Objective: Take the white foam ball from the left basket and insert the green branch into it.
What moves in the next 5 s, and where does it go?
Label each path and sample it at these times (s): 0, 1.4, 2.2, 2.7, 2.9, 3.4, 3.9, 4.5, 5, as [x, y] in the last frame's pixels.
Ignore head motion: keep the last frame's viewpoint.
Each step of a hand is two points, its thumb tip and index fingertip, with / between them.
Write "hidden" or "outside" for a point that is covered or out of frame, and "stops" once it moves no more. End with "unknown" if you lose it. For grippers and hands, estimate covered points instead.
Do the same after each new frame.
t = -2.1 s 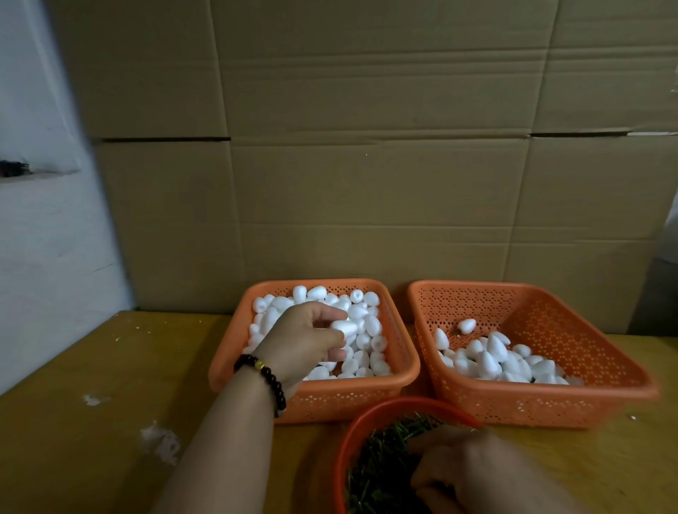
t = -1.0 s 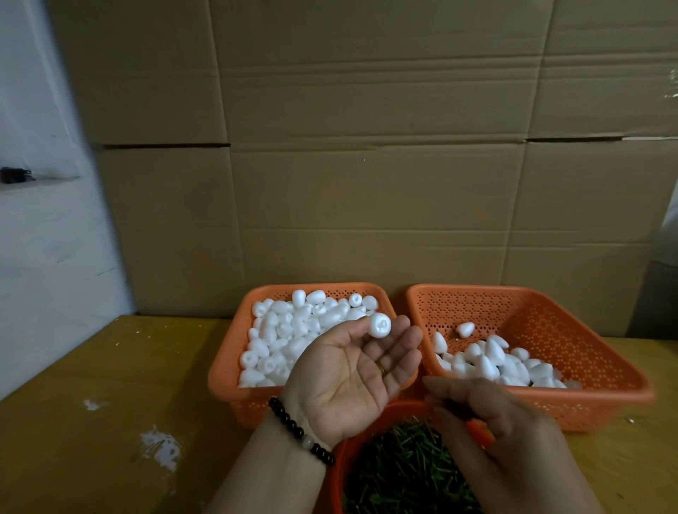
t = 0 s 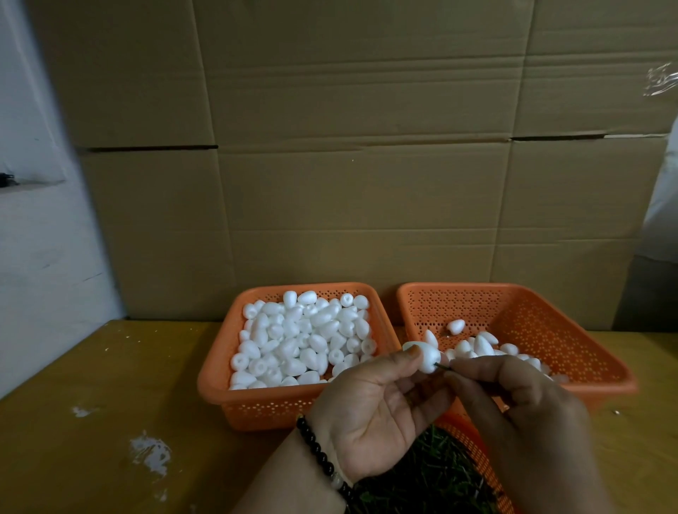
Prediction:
left hand: [432, 366]/[445, 364] [437, 365]/[441, 355] [435, 365]/[441, 354] [442, 371]/[449, 359] [445, 371]/[451, 361] [444, 372]/[449, 359] [434, 366]/[443, 359] [424, 361]/[429, 341] [440, 385]/[420, 338]
right hand: [448, 387]/[447, 370] [448, 385]/[447, 360] [446, 392]/[448, 377] [449, 394]/[448, 389] [449, 393]/[447, 385] [447, 394]/[446, 382] [436, 401]/[447, 362] [435, 408]/[445, 368] [438, 401]/[428, 348]

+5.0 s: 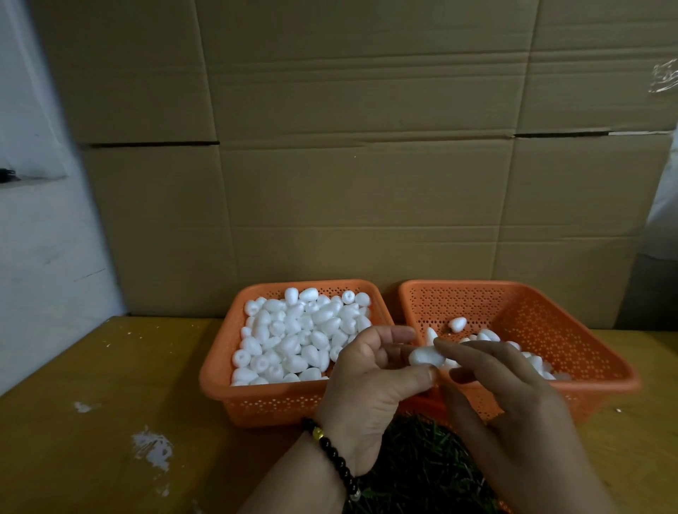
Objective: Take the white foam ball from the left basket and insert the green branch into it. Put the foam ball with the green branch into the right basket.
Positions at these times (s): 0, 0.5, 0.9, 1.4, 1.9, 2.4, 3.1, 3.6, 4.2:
white foam ball: [426, 357] [424, 359] [421, 350] [415, 354] [423, 384] [493, 345] [495, 351] stops
green branch stem: hidden [417, 354] [417, 335] [437, 342] hidden hidden hidden hidden hidden
left hand: [443, 382]/[423, 335] [449, 383]/[417, 323] [439, 373]/[410, 325] [432, 367]/[431, 339] [442, 387]/[441, 343] [404, 339]/[380, 310] [314, 335]/[323, 325] [358, 355]/[319, 396] [382, 386]/[316, 409]
right hand: [440, 398]/[431, 345] [434, 409]/[436, 373] [430, 414]/[426, 373] [444, 398]/[457, 360] [426, 402]/[418, 364] [481, 355]/[486, 337] [501, 368]/[499, 359] [373, 491]/[362, 412] [371, 490]/[363, 457]

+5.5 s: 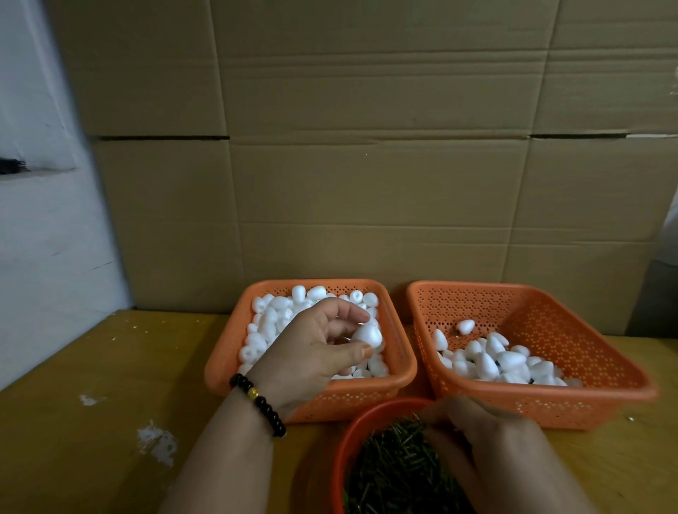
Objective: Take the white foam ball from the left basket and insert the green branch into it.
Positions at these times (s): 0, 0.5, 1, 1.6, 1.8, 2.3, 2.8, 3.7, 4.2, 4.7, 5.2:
white foam ball: [368, 335] [393, 352] [394, 363] [390, 364] [392, 366] [403, 357] [403, 359] [397, 351] [394, 340] [381, 320] [394, 324]
green branch stem: hidden hidden [421, 366] [436, 363] [438, 364] [434, 357] [431, 360] [429, 359] [431, 358] [437, 362] [434, 355]
left hand: [368, 349]/[372, 323] [393, 358]/[401, 341] [398, 383]/[404, 351] [398, 390]/[401, 356] [399, 388]/[401, 357] [402, 354]/[409, 351] [402, 361]/[412, 349] [411, 374]/[394, 334] [399, 352]/[412, 325] [403, 339]/[399, 303] [398, 328]/[405, 297]
right hand: [432, 472]/[423, 435] [420, 392]/[418, 373] [432, 375]/[430, 358] [442, 370]/[439, 368] [441, 374]/[439, 372] [443, 364]/[439, 349] [440, 370]/[442, 375] [441, 370]/[443, 373] [442, 368]/[443, 369] [448, 373]/[446, 372] [444, 370]/[444, 366]

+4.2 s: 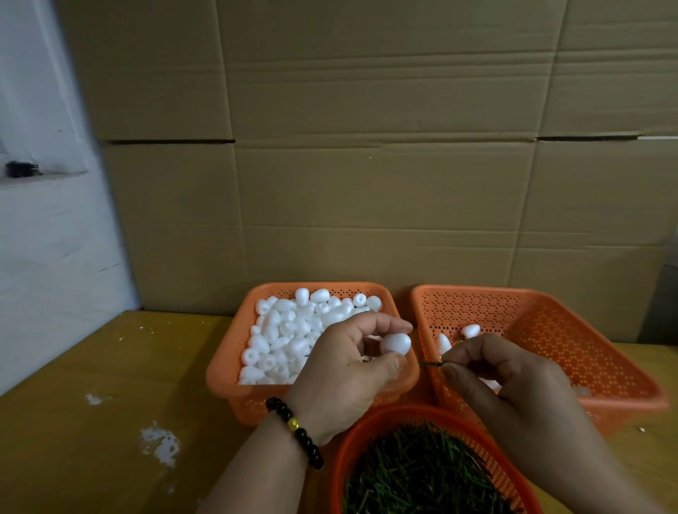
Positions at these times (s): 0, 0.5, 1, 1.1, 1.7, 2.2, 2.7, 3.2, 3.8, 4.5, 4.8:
white foam ball: [395, 344] [381, 324] [395, 328] [396, 329] [414, 339] [421, 344] [429, 349] [433, 353] [425, 346] [429, 350] [431, 352]
green branch stem: [432, 364] [438, 368] [435, 361] [437, 359] [443, 349] [442, 358] [447, 362] stops
left hand: [400, 357]/[414, 330] [403, 344]/[400, 307] [399, 333]/[406, 302] [397, 333]/[409, 302] [418, 346]/[425, 322] [429, 357]/[424, 324] [439, 363]/[431, 328] [440, 366]/[434, 333] [434, 358]/[427, 327] [440, 362]/[431, 331] [441, 364]/[432, 333]
right hand: [444, 374]/[444, 375] [449, 379]/[446, 379] [445, 376]/[444, 372] [447, 376]/[445, 369] [444, 360]/[453, 352] [451, 376]/[449, 370] [448, 376]/[446, 372] [451, 379]/[447, 374] [446, 374]/[450, 358] [450, 373]/[445, 365] [450, 374]/[446, 370]

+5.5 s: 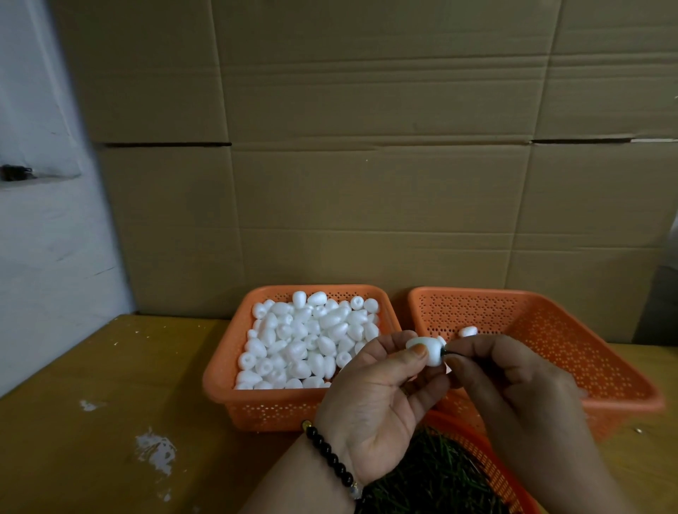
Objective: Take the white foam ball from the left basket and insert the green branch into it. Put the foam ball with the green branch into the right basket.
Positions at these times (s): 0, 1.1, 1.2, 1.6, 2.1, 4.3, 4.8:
white foam ball: [426, 351] [479, 334] [489, 338] [523, 347] hidden hidden hidden
left hand: [432, 354]/[427, 337] [370, 315]/[369, 315] [358, 312]/[356, 311] [335, 323]/[332, 314] [339, 326]/[337, 320] unknown
right hand: [450, 366]/[443, 357] [491, 340]/[473, 334] [490, 337]/[484, 336] [524, 351]/[531, 336] [475, 364]/[493, 399] unknown

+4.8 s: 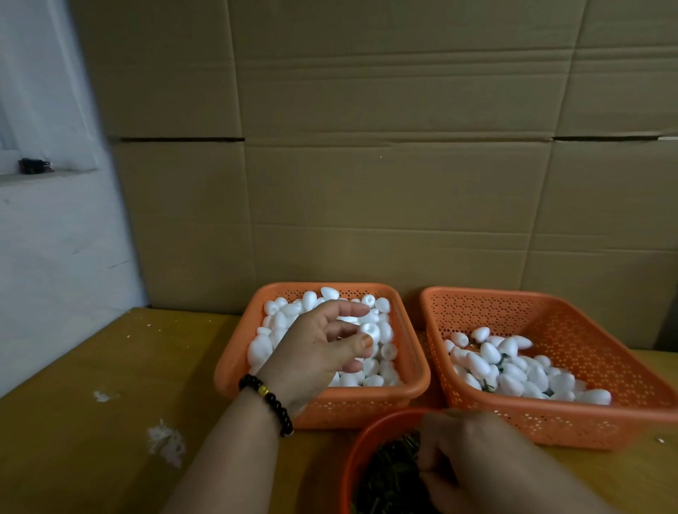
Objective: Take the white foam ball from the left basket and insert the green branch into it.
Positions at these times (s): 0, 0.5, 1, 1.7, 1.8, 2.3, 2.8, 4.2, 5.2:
white foam ball: [369, 333] [384, 329] [392, 342] [402, 339] [403, 338] [422, 347] [428, 354] [428, 348] [446, 361]
green branch stem: hidden hidden [431, 386] [440, 364] [439, 362] [438, 357] [442, 366] [451, 367] hidden
left hand: [370, 339]/[372, 313] [377, 327]/[390, 303] [392, 355]/[413, 318] [407, 344]/[424, 338] [408, 342]/[432, 343] [429, 356]/[446, 351] [434, 364]/[440, 348] [435, 356]/[438, 340] [436, 379]/[448, 340]
right hand: [417, 474]/[415, 472] [421, 458]/[378, 431] [445, 392]/[419, 380] [446, 382]/[445, 372] [451, 379]/[447, 369] [445, 368]/[458, 374] [448, 387]/[456, 382] [441, 384]/[449, 367] [438, 384]/[444, 357]

